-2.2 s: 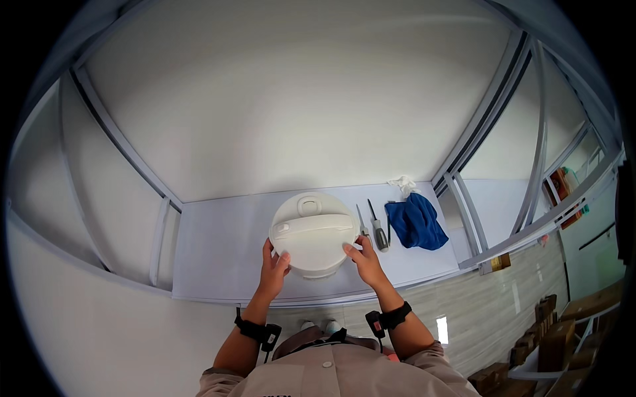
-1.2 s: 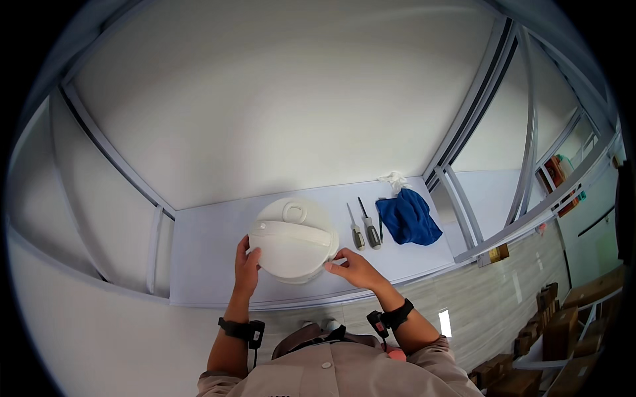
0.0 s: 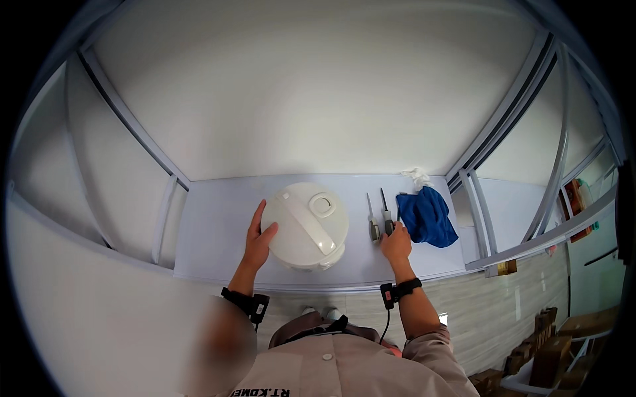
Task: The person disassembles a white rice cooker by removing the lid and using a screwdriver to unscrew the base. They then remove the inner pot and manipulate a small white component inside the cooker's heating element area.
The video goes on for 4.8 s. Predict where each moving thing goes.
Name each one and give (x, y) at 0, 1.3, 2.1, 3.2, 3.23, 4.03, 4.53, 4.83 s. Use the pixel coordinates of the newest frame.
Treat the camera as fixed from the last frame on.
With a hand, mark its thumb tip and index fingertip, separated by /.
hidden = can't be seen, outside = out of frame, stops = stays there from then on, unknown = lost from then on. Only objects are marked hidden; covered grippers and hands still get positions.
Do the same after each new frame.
white rice cooker: (304, 226) (317, 236) (321, 237) (324, 232) stops
gray-handled screwdriver with black shaft: (387, 215) (295, 210) (289, 198) (430, 205) (433, 206) (438, 215) (410, 211) (347, 195)
left hand: (276, 223)/(265, 201) (305, 250)/(283, 216) (321, 278)/(280, 218) (324, 275)/(285, 219) (323, 275)/(285, 219) (318, 276)/(290, 222) (321, 278)/(277, 219) (319, 278)/(274, 220)
right hand: (385, 236)/(394, 224) (312, 220)/(320, 206) (298, 210)/(310, 200) (429, 208)/(424, 204) (432, 210)/(427, 205) (443, 223)/(433, 216) (406, 219)/(404, 213) (343, 212)/(348, 210)

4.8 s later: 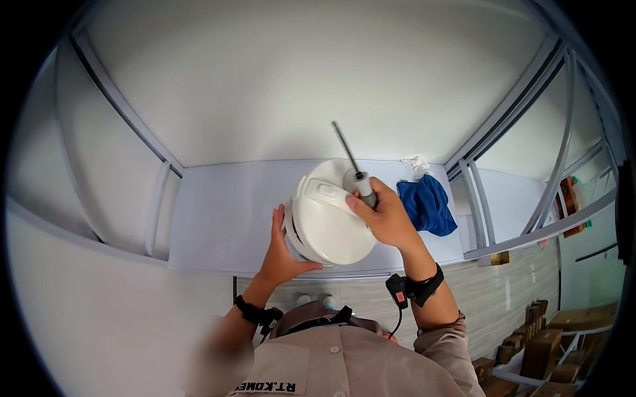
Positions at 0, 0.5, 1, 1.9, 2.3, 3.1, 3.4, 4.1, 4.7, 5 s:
white rice cooker: (328, 220) (326, 219) (316, 213) (303, 215) (309, 207) (314, 205) (319, 204) (323, 197) stops
gray-handled screwdriver with black shaft: (363, 184) (329, 188) (392, 210) (364, 230) (365, 236) (375, 246) (387, 248) (394, 265) (390, 268) (390, 271)
left hand: (322, 267)/(275, 208) (320, 266)/(296, 216) (304, 260)/(286, 212) (253, 223)/(262, 200) (265, 205)/(270, 192) (328, 224)/(316, 184) (338, 228)/(335, 192) (343, 235)/(351, 209) (344, 238)/(353, 213) (345, 241)/(356, 218)
right hand: (350, 200)/(355, 197) (331, 206)/(335, 199) (376, 224)/(378, 219) (351, 244)/(354, 221) (352, 250)/(360, 223) (372, 265)/(375, 241) (391, 274)/(394, 247) (403, 283)/(401, 267) (399, 284)/(396, 270) (400, 286)/(397, 272)

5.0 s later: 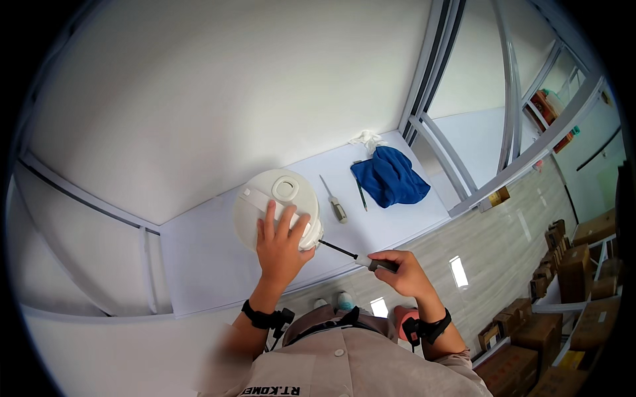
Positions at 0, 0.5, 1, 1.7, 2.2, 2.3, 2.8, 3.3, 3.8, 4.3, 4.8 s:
left hand: (307, 246)/(306, 221) (307, 247)/(308, 224) (307, 246)/(308, 223) (307, 244)/(307, 221) (311, 246)/(307, 220) (317, 248)/(308, 221) (342, 270)/(332, 260) (369, 269)/(366, 269) (366, 271)/(365, 258) (367, 272)/(362, 253) (371, 274)/(363, 255)
right hand: (377, 272)/(370, 258) (375, 267)/(365, 265) (371, 274)/(368, 259) (375, 272)/(376, 265) (378, 268)/(376, 269) (376, 271)/(378, 265) (383, 266)/(374, 271) (372, 285)/(376, 270) (379, 272)/(372, 273) (374, 280)/(377, 269) (375, 290)/(377, 279)

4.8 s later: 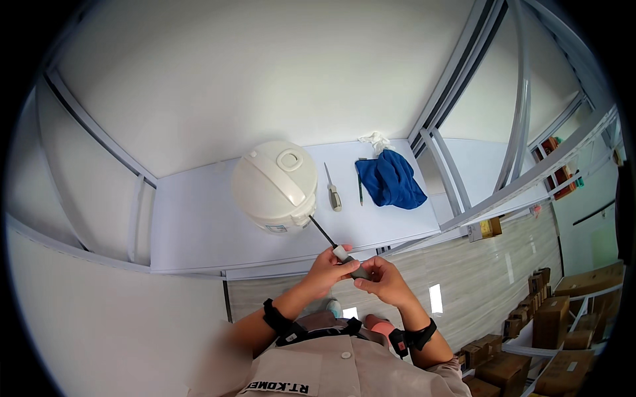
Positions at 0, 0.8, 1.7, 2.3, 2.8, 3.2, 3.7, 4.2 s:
gray-handled screwdriver with black shaft: (340, 252) (341, 251) (338, 253) (339, 254) (342, 251) (344, 251) (349, 255) (370, 252)
left hand: (354, 264)/(350, 245) (354, 263)/(349, 243) (354, 268)/(345, 242) (328, 239)/(329, 229) (310, 216)/(316, 216) (314, 214)/(317, 214) (313, 220)/(320, 221) (336, 233)/(334, 237)
right hand: (355, 280)/(359, 270) (353, 282)/(357, 264) (352, 281)/(355, 257) (352, 284)/(349, 259) (348, 283)/(353, 262) (349, 282)/(354, 261) (356, 285)/(361, 264) (373, 279)/(380, 262)

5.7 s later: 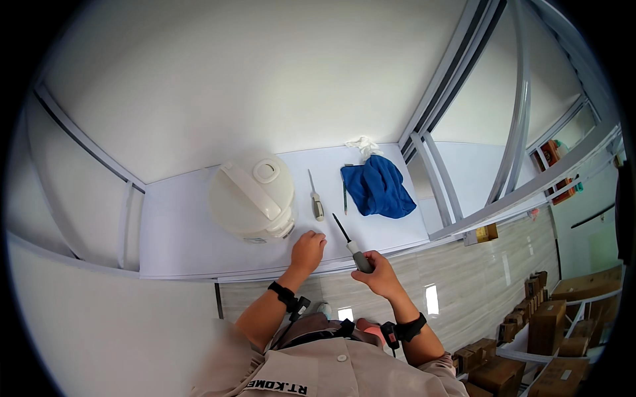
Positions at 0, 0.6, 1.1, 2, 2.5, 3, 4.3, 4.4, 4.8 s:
white rice cooker: (252, 196) (252, 196) (252, 196) (252, 196) (252, 196) (252, 196) (232, 209) (232, 210) (235, 205)
gray-handled screwdriver with black shaft: (353, 247) (353, 246) (353, 245) (357, 244) (355, 237) (331, 226) (299, 208) stops
left hand: (324, 242)/(323, 239) (314, 247)/(313, 247) (315, 241)/(315, 241) (322, 243)/(320, 238) (310, 243)/(310, 236) (237, 238)/(229, 231) (198, 226)/(221, 212) (198, 227)/(222, 213) (207, 222)/(232, 211)
right hand: (352, 274)/(360, 260) (353, 274)/(360, 259) (353, 273)/(360, 258) (355, 270)/(362, 257) (351, 262)/(356, 252) (319, 247)/(320, 234) (282, 216)/(286, 208) (282, 215)/(285, 208) (282, 210)/(285, 205)

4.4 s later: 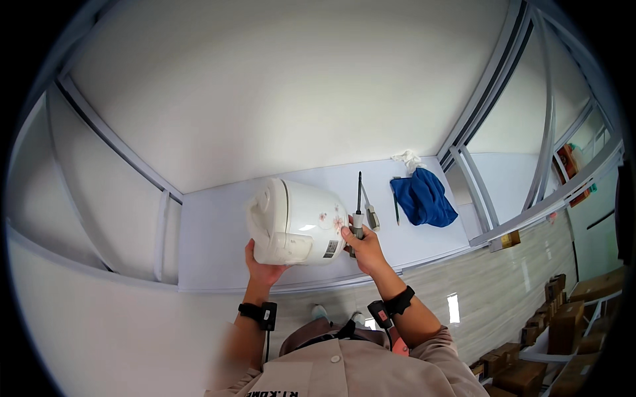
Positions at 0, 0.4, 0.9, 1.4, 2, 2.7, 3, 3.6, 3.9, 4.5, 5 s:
white rice cooker: (297, 222) (301, 217) (304, 217) (293, 220) (291, 211) (294, 208) (303, 206) (303, 207) (298, 206) (294, 207) (298, 203)
gray-handled screwdriver with black shaft: (358, 220) (359, 215) (362, 217) (333, 232) (313, 242) (302, 247) (294, 249) (292, 254) (302, 253) (361, 215) (377, 201)
left hand: (251, 239)/(275, 225) (260, 234)/(286, 224) (259, 228)/(261, 222) (252, 237)/(260, 232) (240, 236)/(259, 224) (242, 234)/(270, 222) (259, 236)/(283, 226) (267, 231)/(278, 236) (263, 221)/(252, 208) (291, 222)/(293, 208) (328, 206)/(327, 196)
right hand: (343, 227)/(342, 220) (345, 222)/(343, 217) (347, 225)/(349, 213) (321, 243)/(331, 218) (305, 255)/(306, 223) (302, 257)/(295, 228) (308, 253)/(291, 230) (308, 255)/(289, 235) (312, 256)/(296, 238) (353, 233)/(366, 214) (390, 225)/(394, 204)

